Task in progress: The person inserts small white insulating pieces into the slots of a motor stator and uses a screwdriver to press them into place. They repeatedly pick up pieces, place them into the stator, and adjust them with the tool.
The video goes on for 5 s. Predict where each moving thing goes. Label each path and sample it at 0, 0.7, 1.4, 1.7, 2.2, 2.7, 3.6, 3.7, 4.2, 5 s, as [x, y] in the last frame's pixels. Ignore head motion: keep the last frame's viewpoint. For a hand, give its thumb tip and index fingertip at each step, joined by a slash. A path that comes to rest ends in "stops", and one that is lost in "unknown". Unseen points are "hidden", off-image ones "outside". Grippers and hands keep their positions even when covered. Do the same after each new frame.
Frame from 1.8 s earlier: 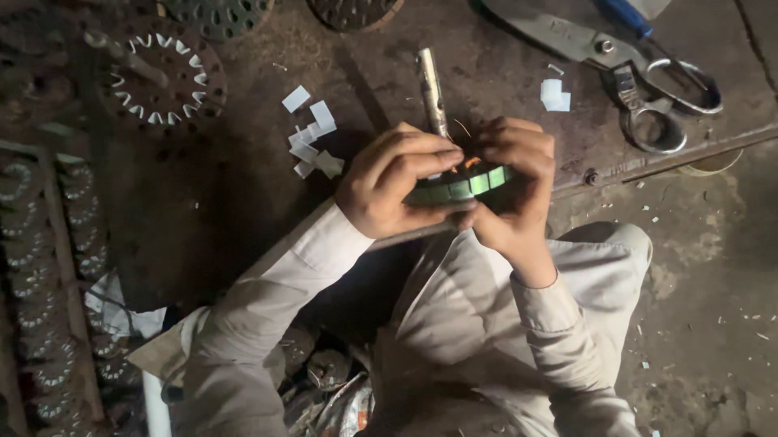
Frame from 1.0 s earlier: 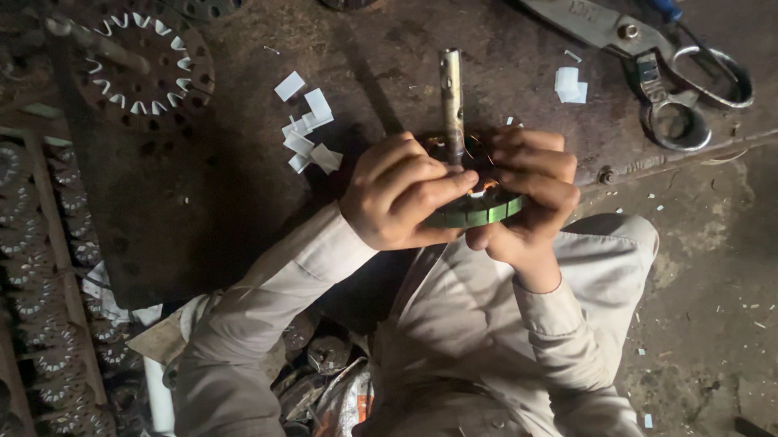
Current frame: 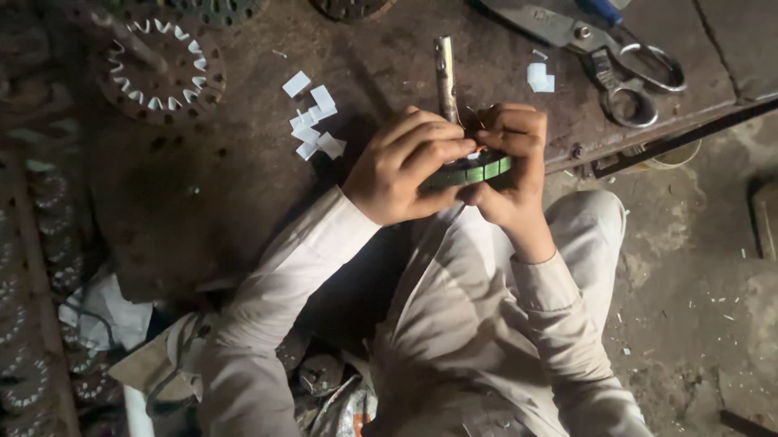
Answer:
green-rimmed stator with copper windings and shaft: [463, 165] [465, 129] [492, 115] [477, 94] [483, 90] [483, 96] [474, 84] [461, 86] [491, 76] [555, 41]
small white insulating paper piece: hidden hidden hidden hidden hidden hidden hidden hidden [576, 62] [552, 65]
left hand: [469, 193]/[466, 146] [472, 152]/[463, 111] [464, 122]/[451, 82] [453, 110]/[430, 49] [443, 112]/[448, 93] [435, 114]/[452, 101] [421, 68]/[418, 46] [416, 64]/[412, 42] [445, 38]/[443, 12] [519, 79]/[540, 50]
right hand: [460, 198]/[487, 136] [445, 174]/[488, 106] [443, 154]/[508, 68] [460, 121]/[511, 72] [478, 127]/[488, 96] [487, 135]/[488, 98] [560, 92]/[589, 74] [561, 94]/[592, 75] [583, 70]/[595, 66] [559, 77]/[567, 53]

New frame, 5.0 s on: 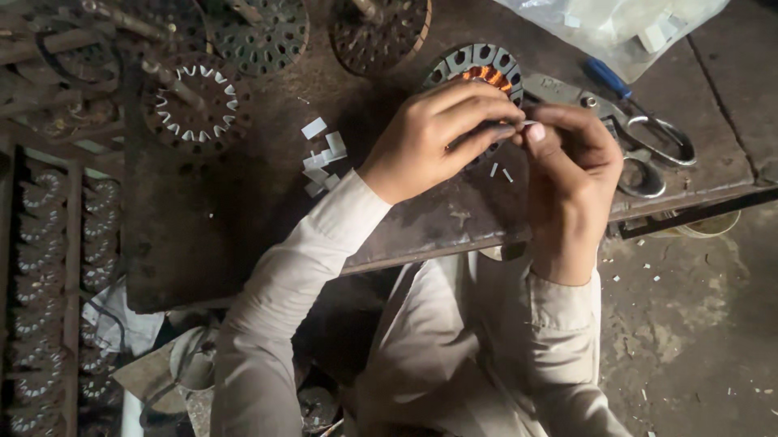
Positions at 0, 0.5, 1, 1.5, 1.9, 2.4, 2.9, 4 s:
left hand: [497, 135]/[511, 110] [506, 135]/[513, 112] [506, 142]/[511, 129] [515, 122]/[516, 100] [509, 126]/[532, 96] [509, 133]/[533, 109] [516, 141]/[519, 124] [494, 87]/[482, 30]
right hand: [533, 134]/[539, 113] [509, 144]/[525, 138] [520, 138]/[530, 137] [513, 141]/[526, 134] [531, 138]/[533, 126] [526, 135]/[535, 133] [525, 140]/[536, 131] [527, 144]/[544, 134]

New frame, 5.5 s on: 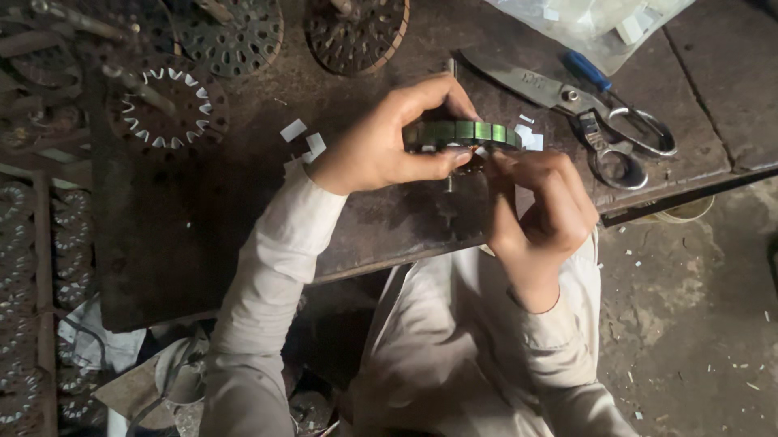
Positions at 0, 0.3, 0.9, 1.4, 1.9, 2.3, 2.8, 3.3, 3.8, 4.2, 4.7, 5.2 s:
green-rimmed stator with copper windings and shaft: [459, 137] [463, 139] [479, 149] [470, 123] [480, 146] [467, 147] [466, 204] [460, 210] [462, 208] [463, 209] [455, 163] [450, 151]
small white insulating paper piece: [481, 152] [482, 150] [495, 158] [492, 133] [484, 159] [485, 160] [474, 198] [470, 202] [473, 200] [473, 200] [452, 175] [447, 163]
left hand: [458, 166]/[470, 126] [462, 167]/[474, 125] [473, 176]/[485, 131] [477, 150]/[478, 109] [481, 174]/[492, 128] [478, 175]/[472, 132] [476, 224]/[463, 178] [473, 233]/[461, 181] [474, 231]/[465, 181] [474, 228]/[461, 183] [451, 186]/[459, 139] [452, 173]/[449, 131]
right hand: [503, 181]/[507, 164] [499, 177]/[497, 158] [493, 169]/[500, 155] [511, 157]/[515, 143] [496, 179]/[505, 161] [512, 166]/[552, 123] [462, 232]/[498, 181] [456, 247]/[490, 180] [459, 229]/[485, 177] [463, 232]/[488, 182] [462, 184]/[492, 163] [462, 179]/[477, 156]

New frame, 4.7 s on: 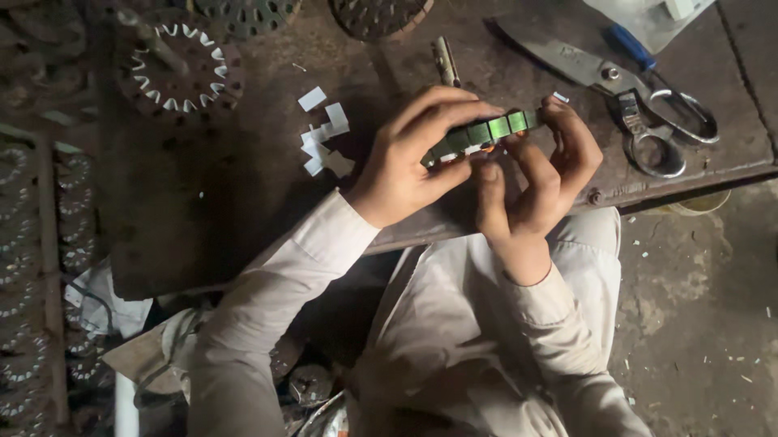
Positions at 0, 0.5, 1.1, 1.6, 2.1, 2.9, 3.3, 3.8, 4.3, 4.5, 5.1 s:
green-rimmed stator with copper windings and shaft: [479, 136] [472, 123] [460, 135] [458, 137] [451, 134] [490, 158] [455, 160] [436, 195] stops
small white insulating paper piece: [473, 149] [468, 135] [432, 113] [432, 122] [433, 120] hidden hidden hidden hidden hidden hidden
small white insulating paper piece: hidden hidden hidden [565, 122] [561, 133] [551, 161] [449, 13] [440, 43] [432, 57] [426, 49] [400, 45]
left hand: [470, 160]/[487, 108] [473, 147]/[476, 98] [453, 126]/[424, 82] [453, 139]/[443, 88] [451, 136]/[449, 87] [477, 165]/[487, 122] [452, 119]/[442, 74] [415, 60]/[424, 28] [416, 65]/[424, 37] [417, 67]/[418, 39] [397, 36]/[399, 8]
right hand: [482, 160]/[520, 138] [483, 154]/[503, 129] [568, 134]/[583, 116] [548, 129]/[571, 120] [582, 115]/[598, 116] [549, 167]/[587, 147] [462, 33]/[485, 5] [449, 40]/[460, 27] [439, 63]/[461, 64] [432, 63]/[453, 60] [411, 81]/[423, 59]

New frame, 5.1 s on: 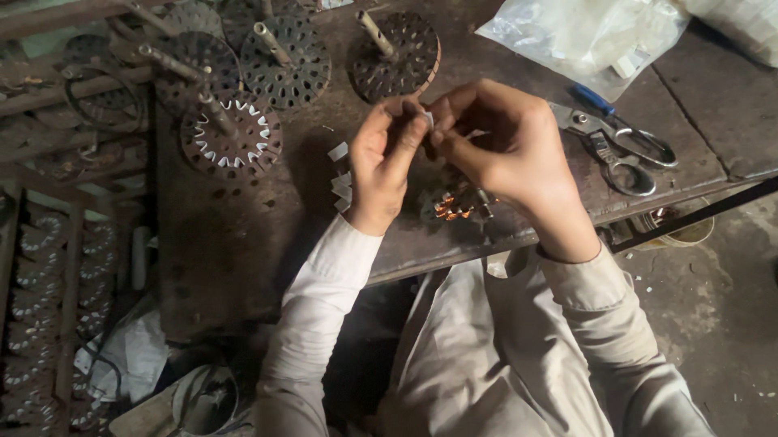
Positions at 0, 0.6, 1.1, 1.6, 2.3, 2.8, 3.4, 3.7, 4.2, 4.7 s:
green-rimmed stator with copper windings and shaft: [464, 197] [464, 197] [464, 197] [464, 197] [464, 197] [464, 197] [502, 169] [503, 158] [504, 155] [501, 164]
small white insulating paper piece: [428, 120] [433, 88] [434, 83] [446, 95] [451, 110] [444, 113] [490, 96] [553, 149] [530, 182] [517, 195]
left hand: [422, 120]/[420, 108] [426, 105]/[417, 75] [427, 100]/[424, 68] [434, 110]/[436, 91] [443, 125]/[440, 108] [439, 122]/[435, 107] [497, 194]/[485, 142] [495, 189]/[497, 153] [494, 190]/[490, 167] [498, 205]/[496, 178]
right hand: [439, 135]/[446, 121] [454, 99]/[460, 85] [448, 104]/[456, 95] [455, 100]/[463, 97] [469, 120]/[473, 115] [455, 130]/[459, 104] [495, 109]/[507, 89] [559, 154]/[576, 148] [544, 197]/[557, 179] [534, 210]/[541, 194]

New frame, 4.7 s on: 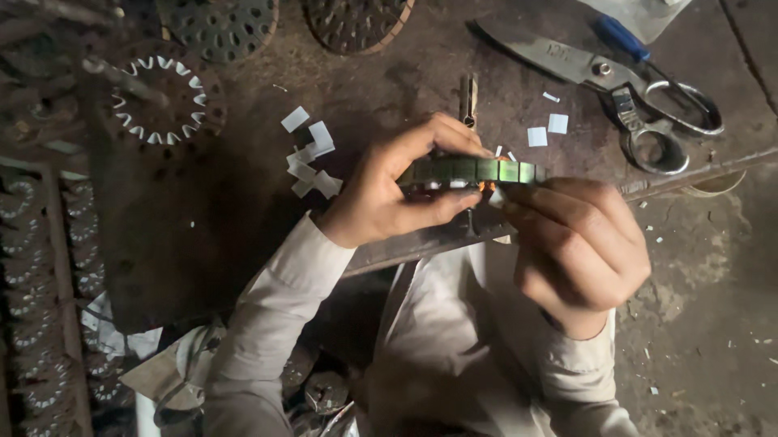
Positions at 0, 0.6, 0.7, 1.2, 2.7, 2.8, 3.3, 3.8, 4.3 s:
green-rimmed stator with copper windings and shaft: [470, 174] [475, 167] [477, 165] [478, 178] [437, 179] [426, 182] [426, 202] [459, 204] [470, 225]
small white insulating paper piece: [497, 198] [496, 202] [499, 200] [498, 212] [469, 219] [457, 226] [472, 200] [471, 205] [474, 227]
left hand: [472, 203]/[474, 166] [473, 209]/[475, 168] [472, 208]/[476, 169] [471, 218]/[476, 175] [460, 219]/[469, 176] [458, 217]/[464, 173] [455, 220]/[459, 172] [474, 221]/[455, 173] [475, 261]/[467, 209]
right hand: [518, 218]/[528, 209] [514, 228]/[521, 209] [514, 225]/[524, 211] [529, 239]/[531, 213] [499, 239]/[490, 213] [486, 216]/[478, 207] [483, 247]/[475, 215] [514, 214]/[542, 159] [460, 280]/[497, 210]

